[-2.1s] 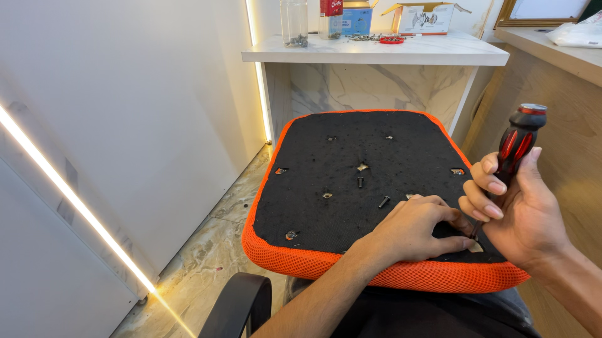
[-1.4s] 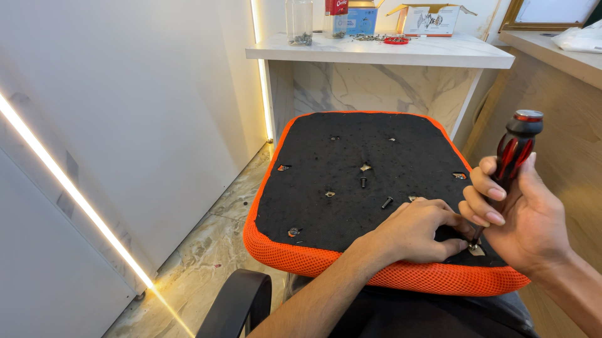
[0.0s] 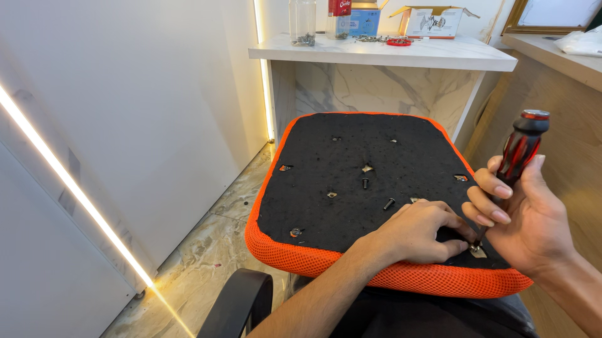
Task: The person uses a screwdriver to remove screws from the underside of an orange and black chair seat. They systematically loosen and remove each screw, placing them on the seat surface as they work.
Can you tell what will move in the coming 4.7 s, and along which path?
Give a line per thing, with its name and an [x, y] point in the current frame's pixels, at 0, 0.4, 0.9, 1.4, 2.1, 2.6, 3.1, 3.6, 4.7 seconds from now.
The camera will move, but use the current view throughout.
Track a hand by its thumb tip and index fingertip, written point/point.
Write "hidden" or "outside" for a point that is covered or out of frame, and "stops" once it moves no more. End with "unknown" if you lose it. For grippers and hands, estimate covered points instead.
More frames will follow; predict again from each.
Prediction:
red and black screwdriver: [508, 177] [507, 177] [499, 176] [493, 177] [495, 176] [494, 176] [507, 177] [504, 176] [499, 176]
left hand: [462, 252]/[470, 242] [461, 252]/[469, 242] [459, 252]/[468, 241] [461, 251]/[468, 236] [465, 245]/[446, 212] stops
right hand: [545, 154]/[497, 172] [537, 149]/[493, 170] [533, 152]/[486, 171] [530, 154]/[481, 168] [528, 152]/[483, 171] [534, 155]/[485, 170] [536, 151]/[493, 173] [532, 150]/[489, 172] [534, 157]/[487, 169]

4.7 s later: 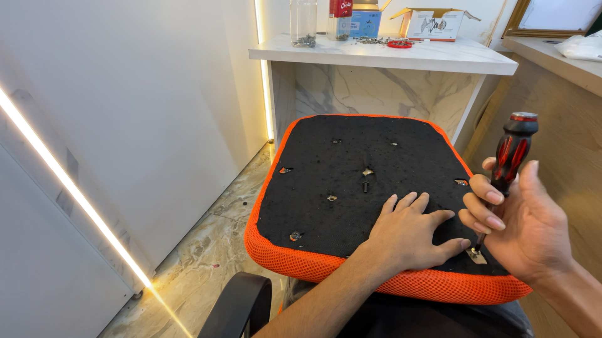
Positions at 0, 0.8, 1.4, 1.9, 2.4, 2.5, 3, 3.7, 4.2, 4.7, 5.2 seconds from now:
right hand: [538, 162]/[491, 173] [526, 159]/[489, 187] [536, 156]/[497, 188] [534, 161]/[490, 176] [533, 162]/[485, 180] [522, 163]/[481, 177] [533, 157]/[486, 179] [541, 156]/[494, 178] [549, 158]/[492, 177] [544, 148]/[502, 181] [550, 148]/[500, 172]

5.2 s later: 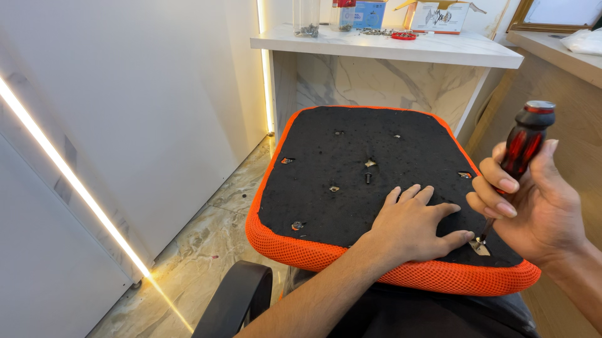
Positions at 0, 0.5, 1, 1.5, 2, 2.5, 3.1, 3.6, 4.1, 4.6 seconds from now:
red and black screwdriver: [513, 169] [512, 167] [507, 168] [520, 166] [509, 166] [523, 173] [537, 172] [524, 171] [519, 169] [519, 171]
silver screw: [480, 241] [483, 243] [485, 244] stops
left hand: [470, 241]/[454, 211] [466, 246]/[474, 241] [467, 245]/[481, 239] [498, 260]/[472, 245] [502, 258]/[478, 249] [498, 263]/[476, 253] [503, 265]/[480, 254] [502, 265]/[475, 255] [501, 261]/[475, 252] [497, 260]/[475, 250]
right hand: [557, 138]/[505, 163] [554, 140]/[504, 165] [544, 143]/[496, 164] [555, 136]/[507, 165] [541, 142]/[504, 159] [555, 144]/[509, 159] [580, 150]/[526, 165] [564, 146]/[512, 167] [555, 139]/[507, 165] [578, 144]/[510, 165]

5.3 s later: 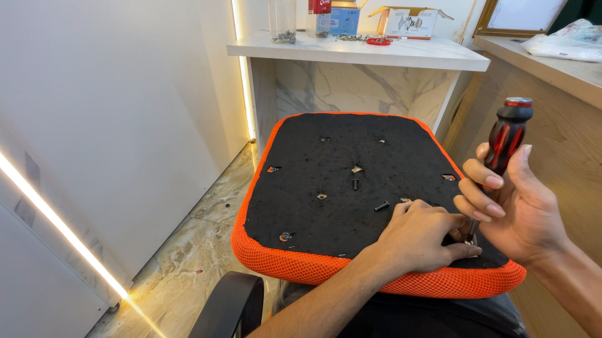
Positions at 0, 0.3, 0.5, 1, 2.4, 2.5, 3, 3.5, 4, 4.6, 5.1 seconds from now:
red and black screwdriver: [495, 168] [496, 166] [499, 168] [503, 168] [497, 170] [493, 171] [496, 172] [498, 170] [499, 166] [494, 167] [531, 167]
silver screw: [468, 242] [468, 241] [468, 241] [468, 242] [460, 245] [459, 246] [462, 249] [459, 248] [451, 245] [452, 245] [452, 232]
left hand: [479, 258]/[456, 249] [479, 258]/[456, 249] [479, 258]/[456, 249] [479, 255]/[461, 242] [470, 254]/[465, 238] [470, 256]/[464, 240] [473, 256]/[458, 247] [469, 253]/[460, 241] [476, 255]/[454, 245] [474, 255]/[459, 248] [472, 237]/[458, 228]
right hand: [529, 142]/[486, 161] [532, 141]/[489, 162] [527, 138]/[490, 164] [524, 132]/[493, 162] [533, 135]/[486, 167] [545, 143]/[485, 164] [537, 139]/[484, 166] [541, 139]/[489, 164] [539, 136]/[488, 159] [533, 142]/[484, 166] [574, 152]/[534, 161]

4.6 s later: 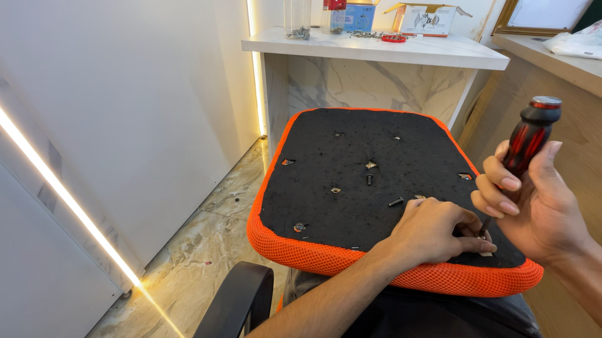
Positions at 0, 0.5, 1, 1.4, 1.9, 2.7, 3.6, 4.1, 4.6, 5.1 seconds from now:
red and black screwdriver: [515, 165] [553, 167] [508, 188] [485, 192] [483, 205] [529, 214] [491, 180] [365, 167] [367, 170] [378, 170]
orange and black chair seat: [376, 186] [376, 186] [376, 186] [376, 186] [375, 189] [401, 200] [404, 198] [396, 193] stops
silver screw: [481, 238] [478, 226] [408, 178] [396, 186] [381, 196] stops
left hand: [492, 254]/[476, 248] [490, 237]/[475, 227] [412, 182]/[408, 179] [395, 182]/[390, 180] [322, 168]/[285, 149] [344, 179]/[303, 163] [359, 201]/[343, 170] [342, 249]/[346, 233] [347, 250]/[345, 224] [344, 252]/[346, 231]
right hand: [558, 141]/[506, 164] [598, 152]/[556, 161] [537, 160]/[507, 171] [498, 164]/[468, 175] [465, 193]/[475, 203] [498, 213]/[518, 220] [465, 162]/[466, 159] [376, 157]/[356, 163] [373, 165]/[356, 167] [390, 163]/[371, 155]

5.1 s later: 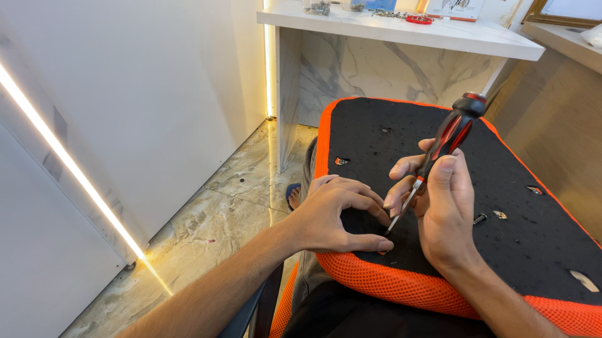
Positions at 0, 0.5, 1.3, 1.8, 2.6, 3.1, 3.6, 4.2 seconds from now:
red and black screwdriver: [431, 163] [426, 168] [428, 168] [419, 169] [428, 162] [429, 165] [431, 164] [434, 159]
dark metal screw: [375, 244] [375, 244] [375, 244] [375, 244] [375, 244] [375, 236] [373, 236] [388, 235]
left hand: [384, 254]/[382, 228] [400, 250]/[387, 231] [384, 258]/[371, 227] [384, 252]/[339, 195] [369, 240]/[350, 187] [358, 224]/[366, 211] [356, 203]/[305, 177] [354, 214]/[318, 195]
right hand: [450, 157]/[422, 145] [436, 159]/[412, 158] [434, 163]/[410, 157] [425, 163]/[400, 159] [441, 157]/[412, 152] [448, 158]/[417, 151] stops

